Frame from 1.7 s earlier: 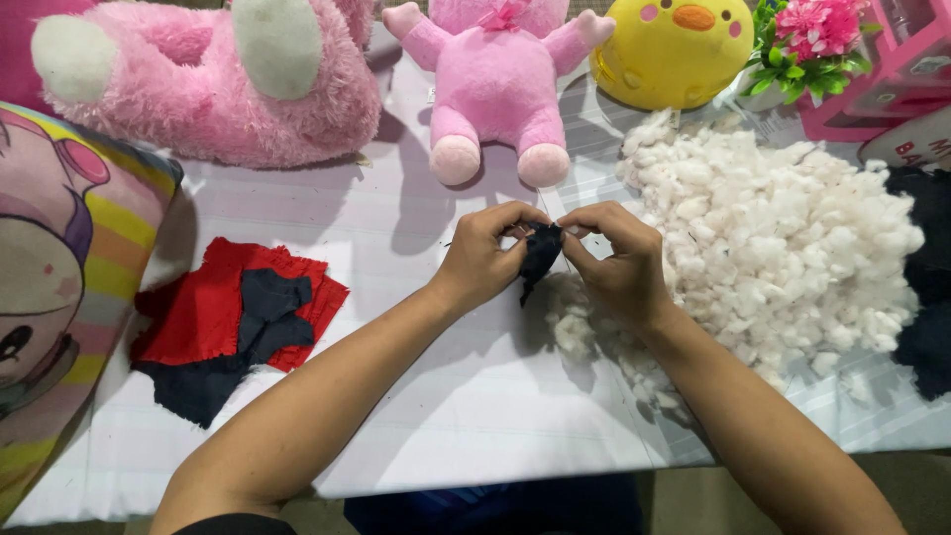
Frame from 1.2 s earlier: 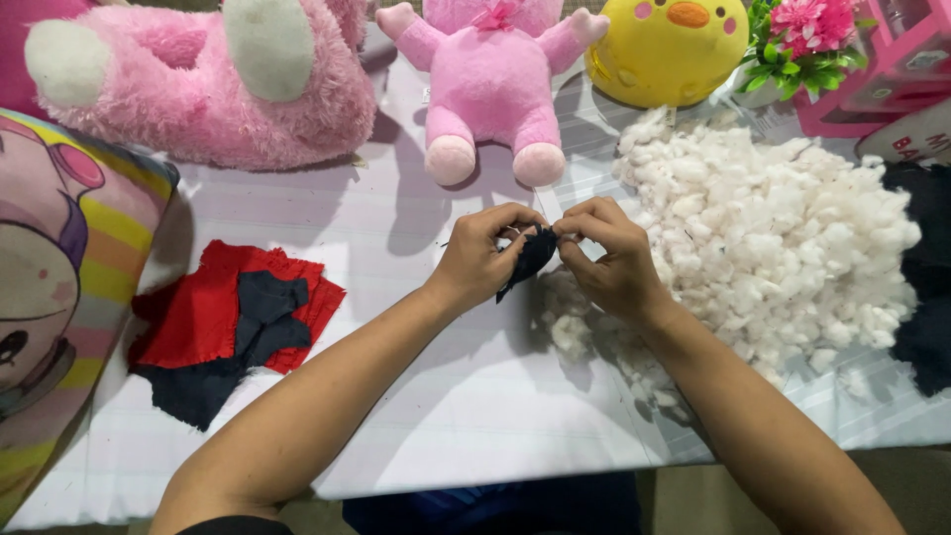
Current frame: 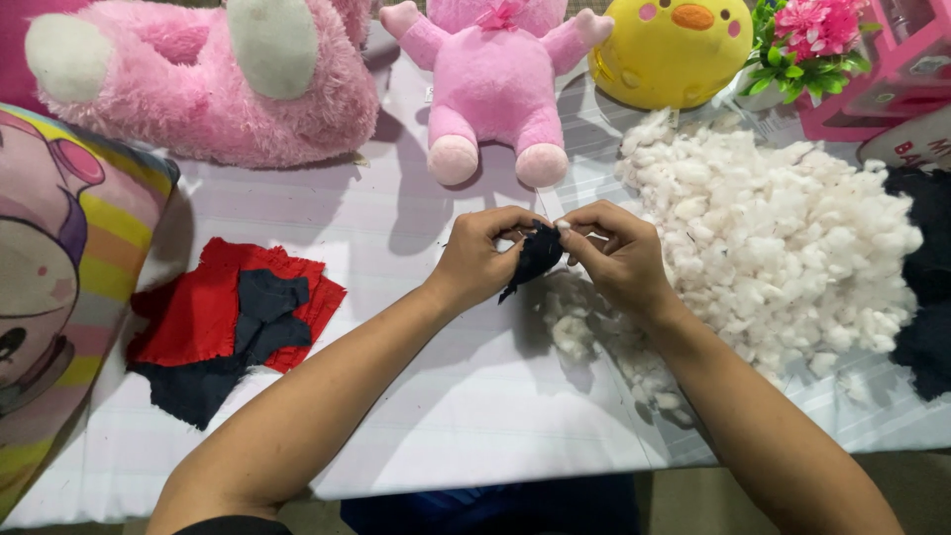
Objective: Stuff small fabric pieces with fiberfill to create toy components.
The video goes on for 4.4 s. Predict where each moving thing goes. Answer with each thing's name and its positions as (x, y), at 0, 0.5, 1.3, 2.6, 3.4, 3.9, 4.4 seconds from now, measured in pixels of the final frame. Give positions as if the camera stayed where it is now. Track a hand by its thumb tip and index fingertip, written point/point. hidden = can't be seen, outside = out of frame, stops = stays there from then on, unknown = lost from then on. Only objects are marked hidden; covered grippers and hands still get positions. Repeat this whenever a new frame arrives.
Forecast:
small dark navy fabric piece: (536, 254) (536, 256) (535, 256) (531, 255) (536, 244) (536, 243) (538, 234)
left hand: (547, 233)/(550, 230) (542, 230)/(549, 229) (543, 229)/(551, 229) (542, 225)/(549, 220) (540, 227)/(558, 208) (542, 229)/(560, 216) (525, 227)/(551, 214)

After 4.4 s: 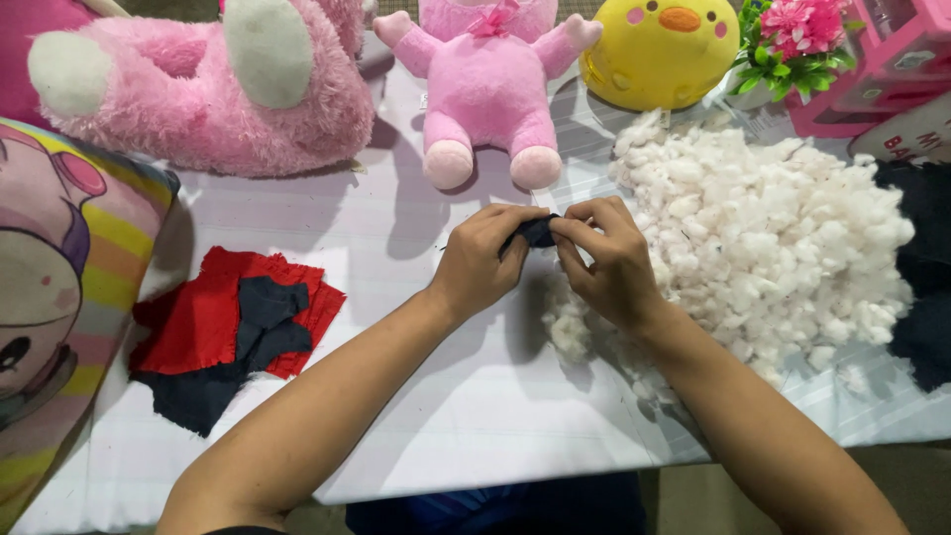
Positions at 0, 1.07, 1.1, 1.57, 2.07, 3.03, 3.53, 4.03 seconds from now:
left hand: (522, 227)/(547, 214) (523, 233)/(548, 222) (523, 233)/(549, 221) (512, 264)/(524, 225) (391, 447)/(384, 410) unknown
right hand: (560, 229)/(554, 229) (546, 244)/(546, 239) (546, 244)/(546, 239) (560, 239)/(552, 223) (551, 283)/(541, 264) (527, 383)/(494, 367) (596, 342)/(582, 340) (615, 388)/(632, 313)

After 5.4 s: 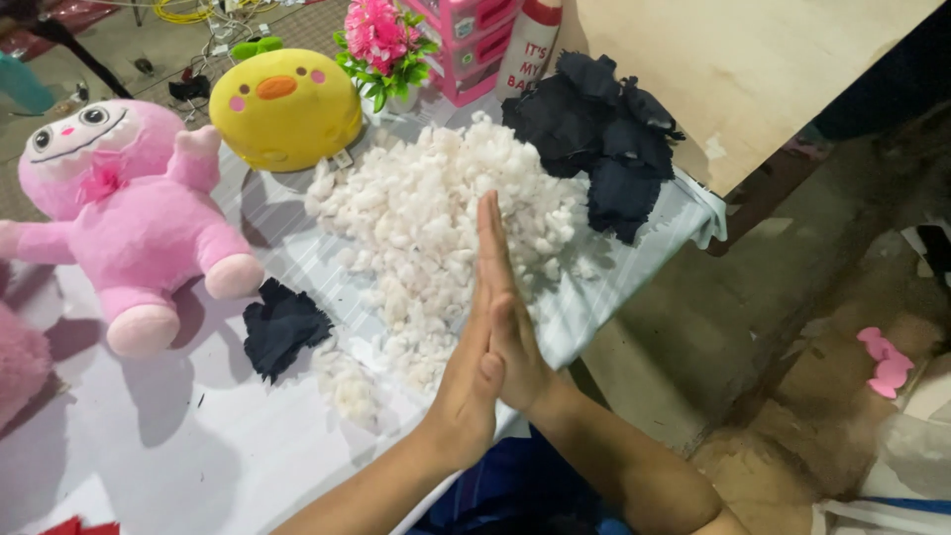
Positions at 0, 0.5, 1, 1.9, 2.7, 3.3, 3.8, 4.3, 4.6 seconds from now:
left hand: (493, 356)/(489, 254) (495, 325)/(506, 268) (457, 305)/(453, 304) (407, 287)/(407, 278) (453, 318)/(433, 240) (233, 405)/(237, 397) (70, 482)/(94, 498) (136, 485)/(131, 454) (219, 417)/(214, 388)
right hand: (518, 300)/(494, 219) (517, 257)/(495, 175) (450, 283)/(394, 240) (455, 290)/(444, 225) (476, 278)/(440, 192) (397, 318)/(376, 296) (324, 331)/(332, 347) (288, 348)/(250, 297) (289, 346)/(259, 295)

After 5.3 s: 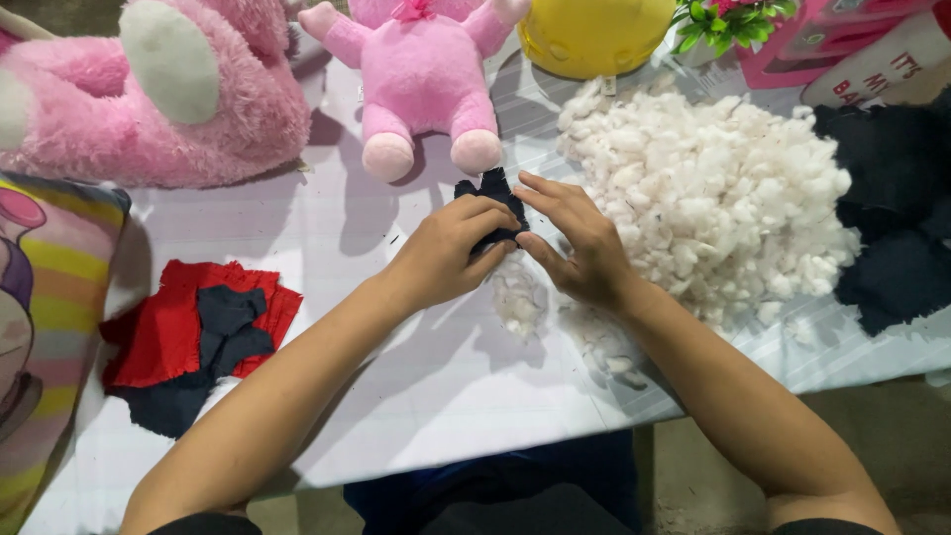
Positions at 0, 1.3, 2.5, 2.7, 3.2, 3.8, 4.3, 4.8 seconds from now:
small dark navy fabric piece: (495, 207) (489, 216) (508, 225) (505, 229) (517, 211) (523, 199) (508, 201) (520, 203)
left hand: (510, 245)/(514, 231) (475, 246)/(477, 211) (489, 233)/(488, 207) (481, 225)/(489, 213) (490, 228)/(474, 201) (497, 234)/(481, 220) (509, 241)/(500, 237) (488, 217)/(489, 199)
right hand: (518, 233)/(515, 189) (513, 219)/(510, 193) (515, 228)/(517, 197) (517, 223)/(519, 212) (540, 196)/(545, 197) (559, 187)/(552, 167) (548, 202)/(550, 201) (546, 201)/(554, 205)

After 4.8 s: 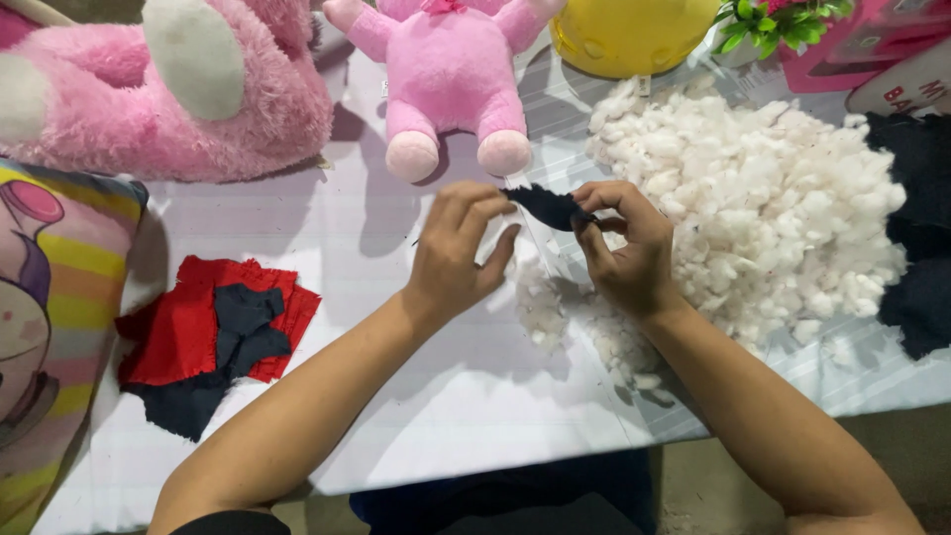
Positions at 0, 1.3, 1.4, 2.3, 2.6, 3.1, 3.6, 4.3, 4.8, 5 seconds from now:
small dark navy fabric piece: (548, 207) (577, 209) (575, 210) (575, 210) (574, 208) (566, 225) (562, 225) (528, 231) (514, 258) (509, 252)
left hand: (517, 223)/(520, 204) (493, 198)/(503, 144) (506, 192)/(495, 130) (485, 204)/(505, 145) (503, 195)/(508, 149) (549, 257)/(542, 249) (530, 250)/(536, 249) (487, 270)/(495, 254) (530, 260)/(521, 240) (520, 253)/(516, 240)
right hand: (578, 207)/(587, 212) (607, 219)/(607, 213) (607, 220)/(605, 213) (593, 207)/(604, 217) (592, 204)/(602, 214) (578, 204)/(588, 213) (588, 207)/(583, 204) (558, 227)/(570, 231) (536, 244)/(539, 238) (534, 244)/(531, 241)

